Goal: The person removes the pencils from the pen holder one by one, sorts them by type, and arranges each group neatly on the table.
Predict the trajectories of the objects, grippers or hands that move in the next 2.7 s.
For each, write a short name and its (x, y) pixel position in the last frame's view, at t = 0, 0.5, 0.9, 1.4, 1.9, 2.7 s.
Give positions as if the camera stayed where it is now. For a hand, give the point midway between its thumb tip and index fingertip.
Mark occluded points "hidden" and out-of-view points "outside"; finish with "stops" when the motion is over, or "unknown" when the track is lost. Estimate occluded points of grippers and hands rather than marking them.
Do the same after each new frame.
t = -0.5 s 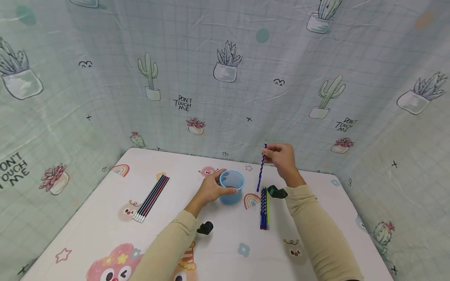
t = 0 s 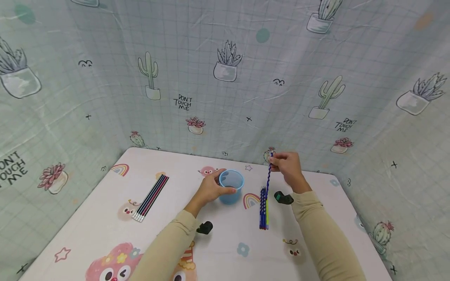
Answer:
dark blue patterned pencil: (269, 176) (274, 185) (274, 191) (272, 198) (272, 203) (270, 208)
right hand: (269, 158) (273, 167) (273, 173) (271, 179) (270, 185) (269, 192)

